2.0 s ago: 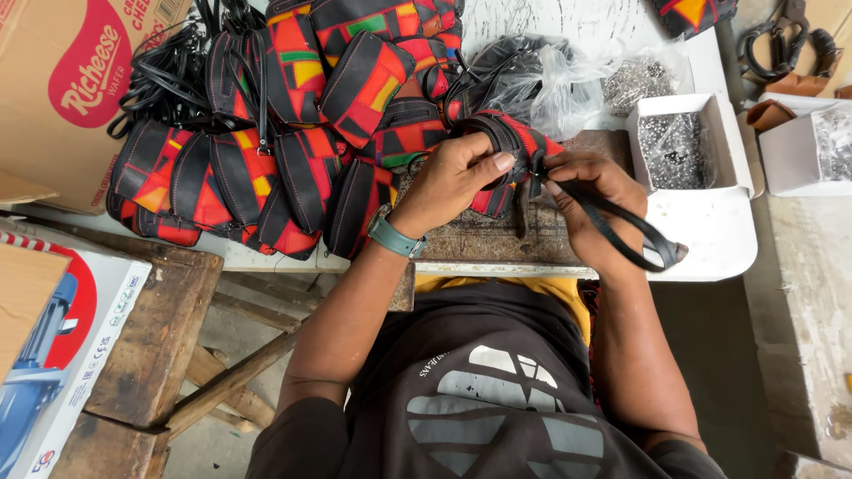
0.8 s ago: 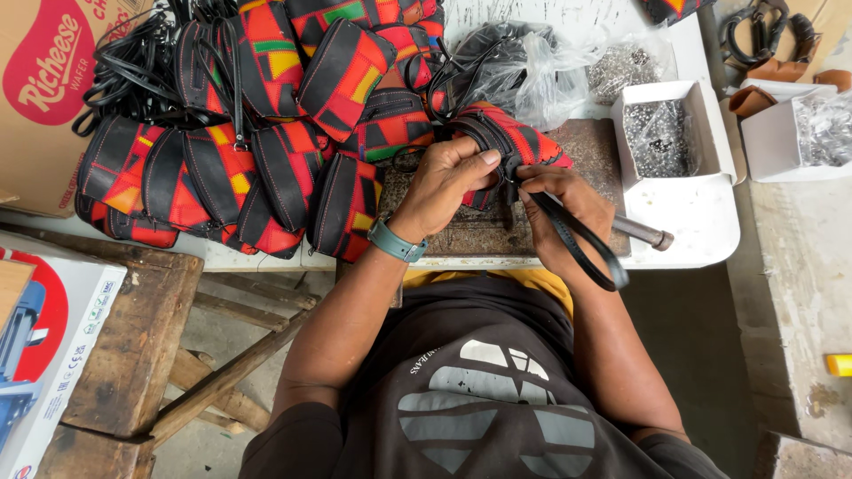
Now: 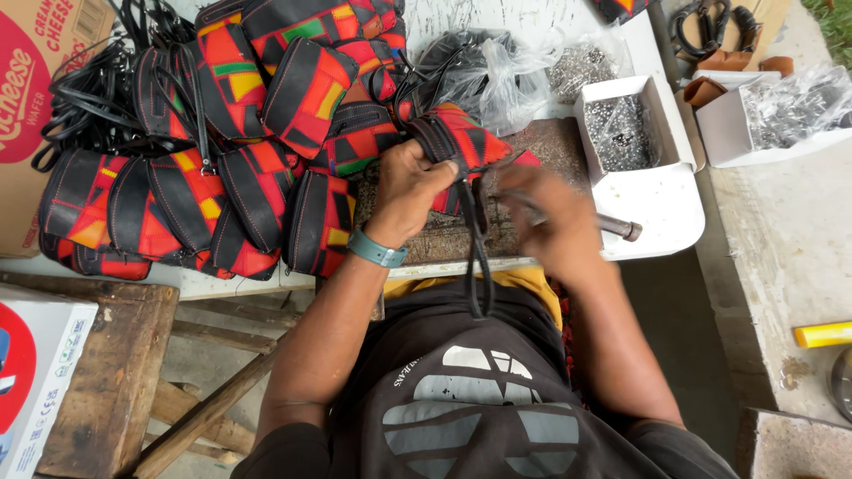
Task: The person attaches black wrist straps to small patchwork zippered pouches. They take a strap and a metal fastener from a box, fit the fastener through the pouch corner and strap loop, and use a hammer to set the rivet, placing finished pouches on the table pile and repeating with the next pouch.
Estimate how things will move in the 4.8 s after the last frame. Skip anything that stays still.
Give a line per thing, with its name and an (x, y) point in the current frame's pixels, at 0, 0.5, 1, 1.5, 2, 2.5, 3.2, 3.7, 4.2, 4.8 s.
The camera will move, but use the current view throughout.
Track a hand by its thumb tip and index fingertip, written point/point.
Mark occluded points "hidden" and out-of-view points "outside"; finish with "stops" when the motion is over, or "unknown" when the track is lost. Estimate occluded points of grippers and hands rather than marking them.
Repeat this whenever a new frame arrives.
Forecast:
red and black patchwork zippered pouch: (461, 140) (464, 145) (456, 123) (460, 132) (453, 125) (444, 144) (450, 142) (476, 175) (480, 166) (482, 187)
black wrist strap: (477, 250) (451, 240) (435, 246) (478, 254) (495, 251) (506, 273) (486, 259) (422, 150) (435, 101) (449, 112)
left hand: (458, 164)/(464, 157) (459, 162)/(458, 158) (453, 148)/(445, 151) (477, 162)/(469, 164) (486, 170)/(483, 172) (492, 197)/(483, 198) (461, 161)/(467, 149) (462, 142)/(468, 145) (477, 156)/(478, 146) (479, 170)/(481, 163)
right hand: (518, 208)/(514, 197) (634, 134)/(636, 143) (610, 125)/(620, 120) (498, 180)/(507, 165) (494, 179)/(508, 163) (494, 197)/(501, 167) (489, 184)/(484, 154) (491, 213)/(505, 163) (505, 162)/(510, 142) (486, 169)/(499, 156)

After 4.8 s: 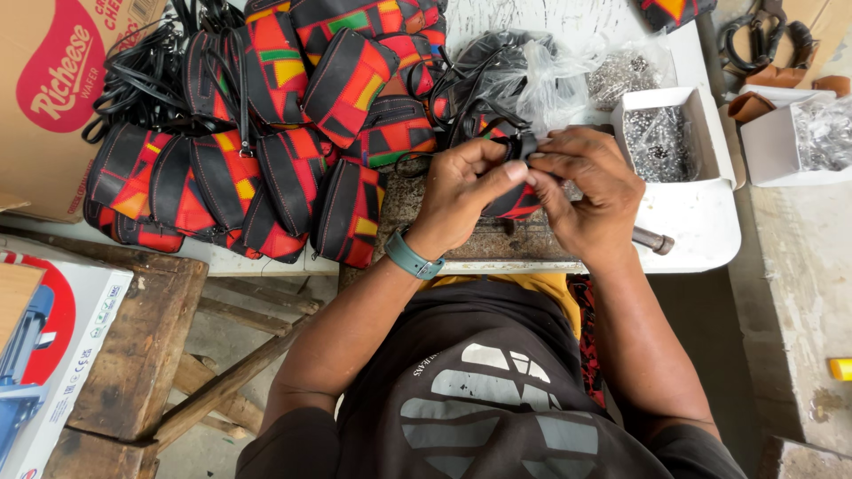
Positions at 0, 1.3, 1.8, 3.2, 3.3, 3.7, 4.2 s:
black wrist strap: (487, 112) (471, 102) (474, 108) (471, 127) (470, 125) (475, 120) (491, 117)
left hand: (513, 171)/(515, 164) (488, 160)/(489, 158) (493, 167)/(484, 170) (506, 173)/(503, 183) (502, 174)/(498, 184) (509, 179)/(501, 188) (517, 190)/(518, 189)
right hand: (522, 171)/(537, 158) (660, 145)/(670, 144) (680, 123)/(679, 128) (514, 179)/(525, 173) (511, 179)/(524, 174) (516, 197)/(529, 190) (526, 205)/(536, 195)

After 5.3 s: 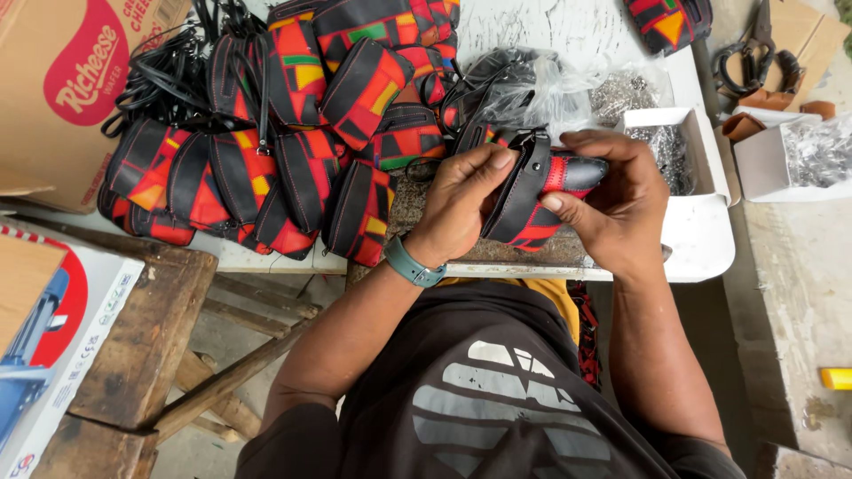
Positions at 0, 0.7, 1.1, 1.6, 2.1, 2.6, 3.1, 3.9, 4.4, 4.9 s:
red and black patchwork zippered pouch: (538, 196) (511, 252) (502, 286) (530, 272) (522, 262) (519, 262) (524, 255) (383, 345) (356, 309) (357, 309)
black wrist strap: hidden (548, 207) (539, 230) (563, 234) (556, 232) (552, 231) (560, 233) (430, 324) (413, 298) (403, 287)
metal rivet setting punch: hidden hidden hidden hidden hidden (538, 146) (510, 94) (373, 216) (367, 214) (324, 275)
left hand: (507, 160)/(520, 165) (504, 204)/(505, 211) (489, 245)/(484, 250) (532, 139)/(532, 148) (527, 134)/(528, 132) (513, 141)/(531, 126) (514, 87)/(526, 71) (388, 225)/(397, 219) (385, 227)/(389, 220) (331, 283)/(325, 267)
right hand: (547, 199)/(584, 153) (557, 322)/(570, 250) (530, 316)/(538, 271) (553, 304)/(576, 264) (528, 306)/(562, 274) (525, 302)/(553, 270) (525, 294)/(562, 274) (401, 387)/(394, 362) (375, 344)/(361, 333) (381, 328)/(364, 316)

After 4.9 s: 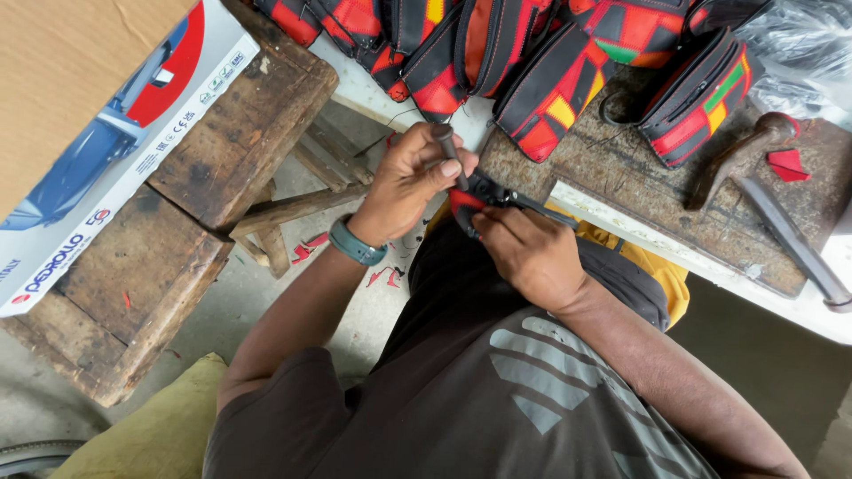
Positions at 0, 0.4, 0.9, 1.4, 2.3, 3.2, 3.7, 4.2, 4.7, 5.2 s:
red and black patchwork zippered pouch: (471, 208) (481, 228) (468, 252) (471, 218) (477, 258) (498, 251) (498, 220) (508, 224) (502, 225) (512, 227)
black wrist strap: (535, 208) (546, 223) (541, 227) (540, 223) (532, 242) (571, 232) (564, 209) (554, 207) (552, 204) (559, 211)
metal rivet setting punch: (450, 153) (416, 169) (425, 173) (433, 177) (426, 198) (439, 214) (407, 190) (500, 182) (501, 183) (509, 186)
left hand: (454, 165)/(454, 144) (431, 162)/(431, 150) (454, 216)/(469, 218) (456, 178)/(457, 184) (446, 198)/(456, 202) (467, 212)/(468, 223) (419, 189)/(418, 170) (516, 200)/(516, 181) (518, 205)/(519, 185) (515, 205)/(519, 188)
right hand: (486, 238)/(479, 219) (495, 266)/(505, 240) (495, 289)/(503, 265) (487, 258)/(487, 237) outside (517, 293)/(535, 266) (523, 253)/(526, 229) (524, 254)/(526, 229) (519, 248)/(526, 226) outside

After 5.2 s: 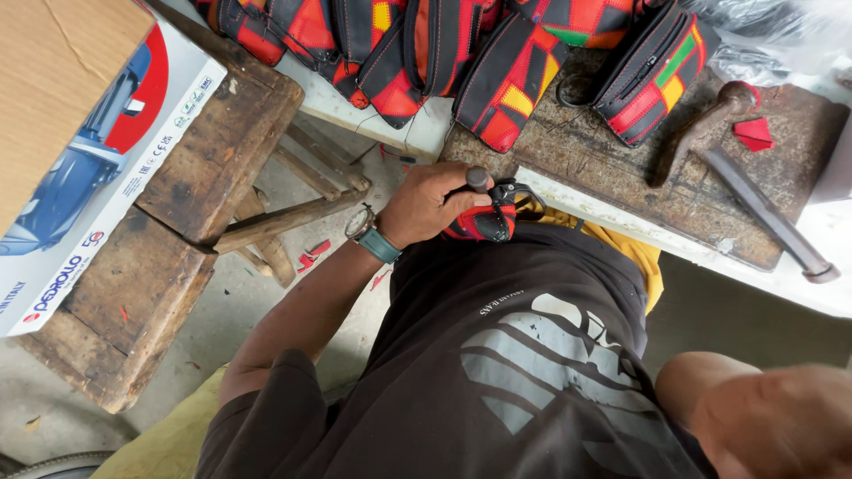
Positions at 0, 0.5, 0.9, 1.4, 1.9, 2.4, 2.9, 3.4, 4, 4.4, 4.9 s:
red and black patchwork zippered pouch: (483, 220) (484, 219) (490, 219) (492, 221) (491, 217) (489, 216) (476, 214) (473, 212) (471, 212) (467, 205) (471, 201)
black wrist strap: (527, 200) (527, 198) (531, 195) (530, 194) (533, 192) (530, 193) (522, 194) (517, 194) (538, 200) (424, 176) (406, 169)
metal claw hammer: (739, 182) (739, 182) (742, 167) (829, 207) (762, 112) (719, 176) stops
metal rivet setting punch: (477, 180) (474, 182) (493, 179) (504, 189) (490, 170) (468, 172) (442, 155) (470, 146) (562, 156) (336, 92) (445, 127)
left hand: (484, 198)/(486, 180) (484, 198)/(485, 183) (498, 200)/(492, 181) (500, 205)/(500, 183) (498, 190)/(493, 174) (486, 174)/(478, 159) (465, 165)/(460, 153) (479, 161)/(481, 150) (578, 163)/(577, 167) (369, 100)/(368, 84) (477, 153)/(477, 134)
right hand: outside (654, 284)/(698, 214) (731, 187)/(760, 177) (762, 172)/(806, 160) (756, 148)/(799, 137) (515, 273)/(529, 218) (490, 258)/(496, 233) (496, 240)/(480, 215) (491, 242)/(483, 206) (499, 239)/(482, 202) (499, 235)/(481, 202)

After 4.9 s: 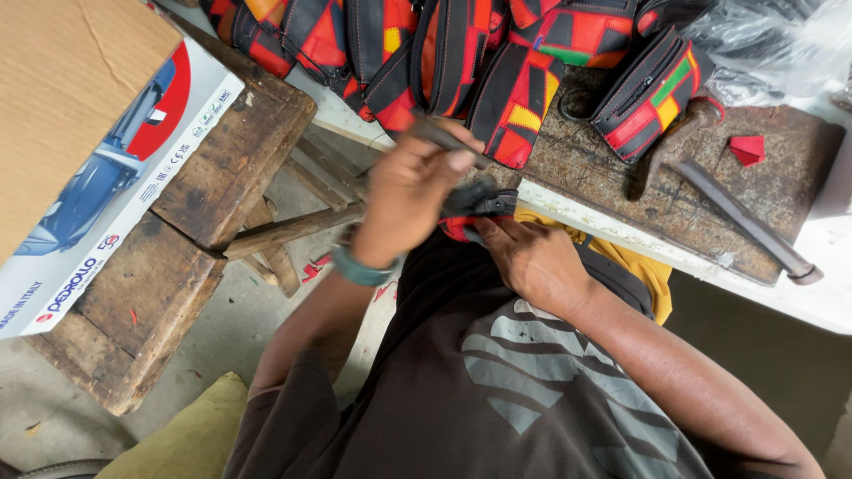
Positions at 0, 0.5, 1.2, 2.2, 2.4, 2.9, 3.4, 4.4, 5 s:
red and black patchwork zippered pouch: (474, 214) (493, 223) (492, 223) (495, 215) (493, 215) (493, 218) (478, 233) (723, 79) (705, 87)
black wrist strap: (412, 182) (396, 177) (394, 200) (397, 201) (395, 201) (404, 211) (525, 188) outside outside
metal claw hammer: (716, 194) (716, 194) (716, 194) outside (616, 162) (733, 186) (748, 203) stops
metal rivet setting punch: (450, 142) (507, 166) (502, 188) (507, 185) (499, 184) (474, 183) (432, 161) hidden hidden
left hand: (480, 167)/(481, 149) (524, 193)/(524, 177) (498, 205)/(502, 184) (502, 202)/(504, 186) (497, 199)/(503, 180) (488, 183)/(485, 169) (439, 166)/(443, 149) (641, 74)/(655, 49) (644, 71)/(639, 56)
right hand: (501, 248)/(484, 215) (501, 251)/(491, 231) (540, 246)/(564, 211) outside (657, 182)/(667, 155) (699, 198)/(734, 154) (484, 243)/(492, 185) (743, 138)/outside (850, 120)/(850, 101)

